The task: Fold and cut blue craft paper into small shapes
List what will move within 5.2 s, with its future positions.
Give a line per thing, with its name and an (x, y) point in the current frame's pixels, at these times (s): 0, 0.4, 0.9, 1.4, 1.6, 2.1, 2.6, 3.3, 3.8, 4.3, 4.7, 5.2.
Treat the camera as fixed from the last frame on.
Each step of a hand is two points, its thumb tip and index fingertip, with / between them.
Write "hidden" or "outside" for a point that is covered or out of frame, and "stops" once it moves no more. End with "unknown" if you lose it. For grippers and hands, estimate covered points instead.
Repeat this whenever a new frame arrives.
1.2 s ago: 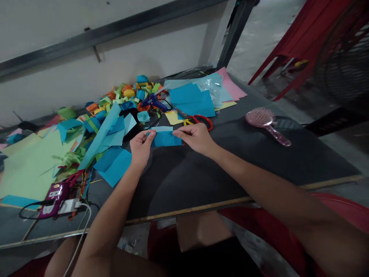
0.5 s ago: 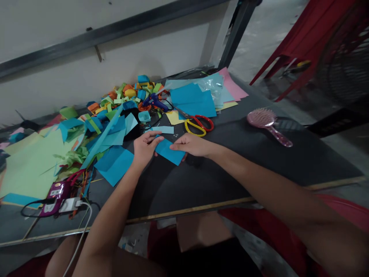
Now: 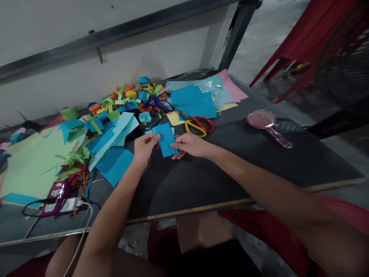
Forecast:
small folded blue paper: (167, 140) (165, 137) (167, 136) (172, 136) (168, 133) (167, 130) (167, 129) (164, 137) (163, 144) (163, 145) (162, 141) (166, 138)
left hand: (163, 135)/(160, 139) (166, 138)/(163, 144) (176, 148)/(173, 150) (177, 148)/(175, 157) (174, 145)/(173, 153) (170, 142)/(173, 149) (167, 140)/(167, 143) (162, 138)/(160, 142) (157, 134)/(156, 138) (153, 132)/(154, 133) (160, 135)/(159, 140) (165, 139)/(165, 140)
right hand: (165, 147)/(173, 151) (166, 146)/(168, 146) (172, 133)/(173, 134) (175, 128)/(176, 132) (169, 141)/(173, 140) (169, 143)/(175, 141) (169, 147)/(174, 144) (167, 154)/(172, 154) (170, 160)/(174, 159) (170, 161)/(174, 159) (167, 151)/(171, 152) (168, 140)/(171, 143)

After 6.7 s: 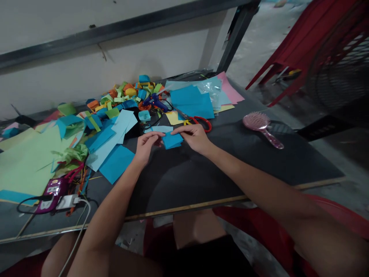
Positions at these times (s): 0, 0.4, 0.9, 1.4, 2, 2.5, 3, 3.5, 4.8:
small folded blue paper: (172, 140) (169, 137) (169, 138) (166, 139) (169, 143) (168, 139) (168, 137) (163, 134) (166, 147)
left hand: (162, 135)/(164, 135) (165, 138)/(163, 133) (166, 141)/(167, 141) (163, 143)/(164, 145) (165, 143)/(167, 142) (166, 139)/(164, 149) (165, 139)/(164, 148) (162, 134)/(158, 142) (164, 138)/(159, 149)
right hand: (177, 132)/(171, 135) (172, 137)/(169, 125) (171, 138)/(174, 134) (169, 139)/(171, 136) (169, 142)/(169, 142) (171, 136)/(170, 137) (170, 137)/(173, 140) (168, 138)/(172, 148) (167, 142)/(179, 148)

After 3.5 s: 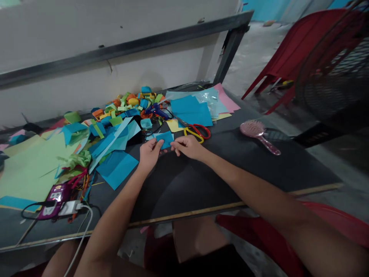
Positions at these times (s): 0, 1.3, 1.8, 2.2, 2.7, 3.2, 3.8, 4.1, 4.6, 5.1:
small folded blue paper: (165, 140) (168, 153) (171, 156) (172, 152) (169, 148) (166, 145) (165, 139) (167, 139) (165, 146) (164, 148)
left hand: (164, 140)/(160, 148) (166, 144)/(161, 154) (170, 147)/(163, 158) (172, 147)/(169, 157) (168, 145)/(164, 154) (164, 144)/(163, 153) (162, 142)/(158, 153) (163, 142)/(161, 152) (175, 154)/(164, 130) (173, 153)/(168, 136)
right hand: (170, 144)/(174, 154) (169, 148)/(180, 154) (171, 146)/(181, 155) (175, 144)/(184, 154) (171, 146)/(178, 153) (167, 146)/(174, 154) (169, 145)/(176, 152) (169, 147)/(176, 153) (172, 149)/(174, 153) (172, 151)/(173, 154)

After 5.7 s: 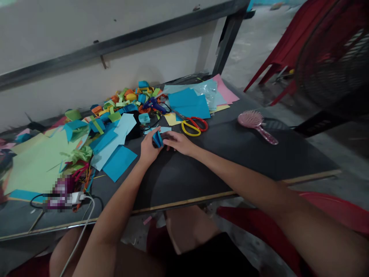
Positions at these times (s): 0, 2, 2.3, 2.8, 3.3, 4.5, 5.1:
small folded blue paper: (157, 139) (152, 137) (154, 137) (160, 136) (156, 130) (164, 136) (169, 133)
left hand: (162, 143)/(160, 129) (161, 140)/(152, 131) (162, 143)/(154, 131) (167, 144)/(157, 130) (156, 137)/(139, 120) (159, 138)/(160, 132) (163, 142)/(167, 129)
right hand: (162, 142)/(160, 137) (152, 147)/(149, 134) (158, 134)/(160, 130) (167, 135)/(171, 136) (164, 131)/(169, 134) (170, 126)/(174, 130) (165, 134)/(169, 134)

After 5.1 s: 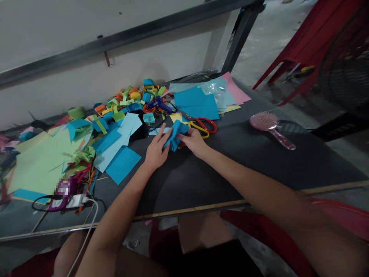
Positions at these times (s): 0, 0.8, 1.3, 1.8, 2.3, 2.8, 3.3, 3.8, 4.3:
small folded blue paper: (176, 135) (177, 138) (176, 143) (173, 140) (172, 137) (172, 139) (173, 149) (173, 144) (170, 136)
left hand: (169, 143)/(174, 130) (168, 139)/(167, 137) (163, 137)/(167, 138) (172, 141)/(168, 143) (169, 140)/(170, 146) (168, 141)/(170, 148) (169, 142)/(167, 152) (172, 144)/(169, 156) (169, 138)/(171, 150)
right hand: (172, 135)/(176, 135) (172, 138)/(171, 134) (174, 137)/(173, 138) (179, 137)/(174, 140) (173, 135)/(175, 133) (173, 135)/(177, 142) (171, 142)/(181, 150) (171, 136)/(175, 144) (168, 140)/(180, 152)

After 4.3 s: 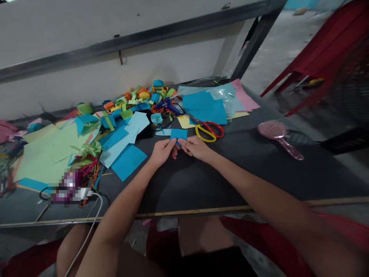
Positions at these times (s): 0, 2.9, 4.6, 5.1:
small folded blue paper: (179, 136) (156, 150) stops
beige tissue sheet: hidden hidden (221, 169) (205, 150)
left hand: (177, 138)/(177, 150) (173, 135)/(174, 139) (201, 161)/(207, 155) unknown

